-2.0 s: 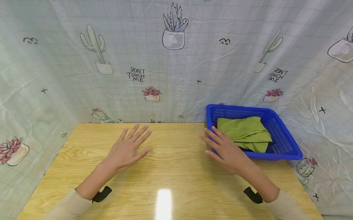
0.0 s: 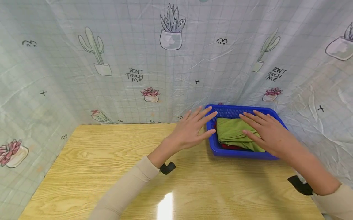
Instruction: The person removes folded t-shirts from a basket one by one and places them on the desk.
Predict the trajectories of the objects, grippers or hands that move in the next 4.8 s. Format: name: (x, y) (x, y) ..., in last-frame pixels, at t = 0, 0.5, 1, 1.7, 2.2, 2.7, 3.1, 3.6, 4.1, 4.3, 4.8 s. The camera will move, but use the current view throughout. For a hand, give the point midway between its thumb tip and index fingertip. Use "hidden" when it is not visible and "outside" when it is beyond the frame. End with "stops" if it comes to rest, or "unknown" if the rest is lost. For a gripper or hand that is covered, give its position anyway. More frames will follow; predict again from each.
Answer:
green folded t-shirt: (240, 133) (240, 133) (240, 133) (245, 132) (246, 131) (247, 128) (239, 123) (228, 110) (231, 109) (233, 109) (234, 106)
left hand: (216, 122) (232, 112) (233, 110) (231, 125) (233, 126) (231, 118) (229, 112) (222, 101) (219, 103) (219, 104) (217, 99)
right hand: (240, 125) (254, 116) (257, 112) (253, 121) (255, 121) (252, 120) (244, 117) (238, 101) (242, 98) (242, 99) (240, 96)

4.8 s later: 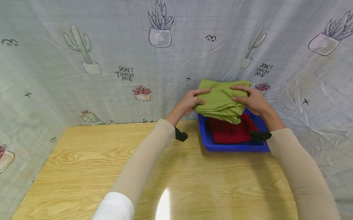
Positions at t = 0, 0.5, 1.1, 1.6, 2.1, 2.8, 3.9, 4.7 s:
green folded t-shirt: (221, 100) (215, 96) (189, 89) (176, 97) (162, 103) (149, 113) (129, 128) (117, 132)
left hand: (207, 96) (202, 90) (176, 83) (161, 93) (146, 100) (133, 112) (114, 127) (102, 130)
right hand: (230, 92) (226, 87) (201, 81) (187, 87) (174, 92) (159, 104) (138, 121) (125, 124)

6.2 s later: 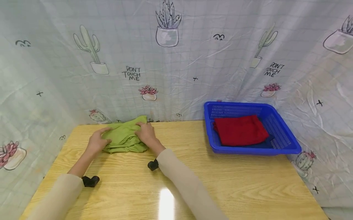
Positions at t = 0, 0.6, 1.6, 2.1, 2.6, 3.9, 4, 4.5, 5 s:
left hand: (110, 134) (123, 135) (156, 139) (169, 138) unknown
right hand: (133, 127) (152, 130) (192, 128) (220, 124) (241, 121) (261, 109) (262, 108) (260, 108) (250, 118)

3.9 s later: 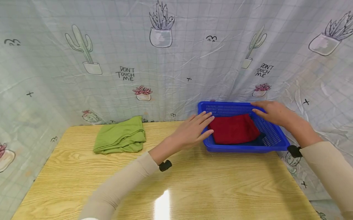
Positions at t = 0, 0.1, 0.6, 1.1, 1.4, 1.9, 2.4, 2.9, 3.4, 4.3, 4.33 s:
red folded t-shirt: (233, 129) (233, 129) (233, 129) (234, 129) (235, 128) (236, 129) (240, 125) (241, 120) (241, 113) (230, 112) (230, 112)
left hand: (213, 125) (216, 122) (226, 111) (219, 116) (221, 122) (225, 123) (226, 123) (226, 119) (229, 111) (216, 111) (216, 111)
right hand: (252, 108) (253, 107) (251, 107) (242, 117) (241, 118) (238, 123) (242, 117) (246, 109) (249, 103) (239, 105) (239, 105)

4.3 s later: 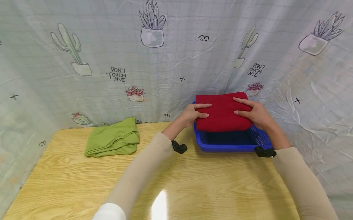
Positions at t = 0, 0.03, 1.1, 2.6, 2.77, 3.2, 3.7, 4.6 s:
red folded t-shirt: (223, 112) (223, 112) (203, 123) (175, 132) (171, 132) (165, 132) (161, 130) (163, 129)
left hand: (210, 111) (209, 111) (189, 122) (161, 130) (158, 130) (153, 129) (150, 126) (150, 126)
right hand: (232, 105) (232, 105) (214, 114) (184, 122) (181, 122) (174, 124) (171, 122) (173, 124)

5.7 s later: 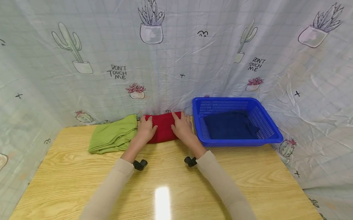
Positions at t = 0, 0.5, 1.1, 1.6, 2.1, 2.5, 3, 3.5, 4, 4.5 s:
left hand: (152, 121) (163, 114) (193, 114) (209, 109) (216, 104) (218, 99) (214, 108) (214, 116) (218, 118) (220, 118)
right hand: (171, 118) (185, 111) (216, 102) (233, 96) (242, 93) (243, 96) (243, 107) (237, 122) stops

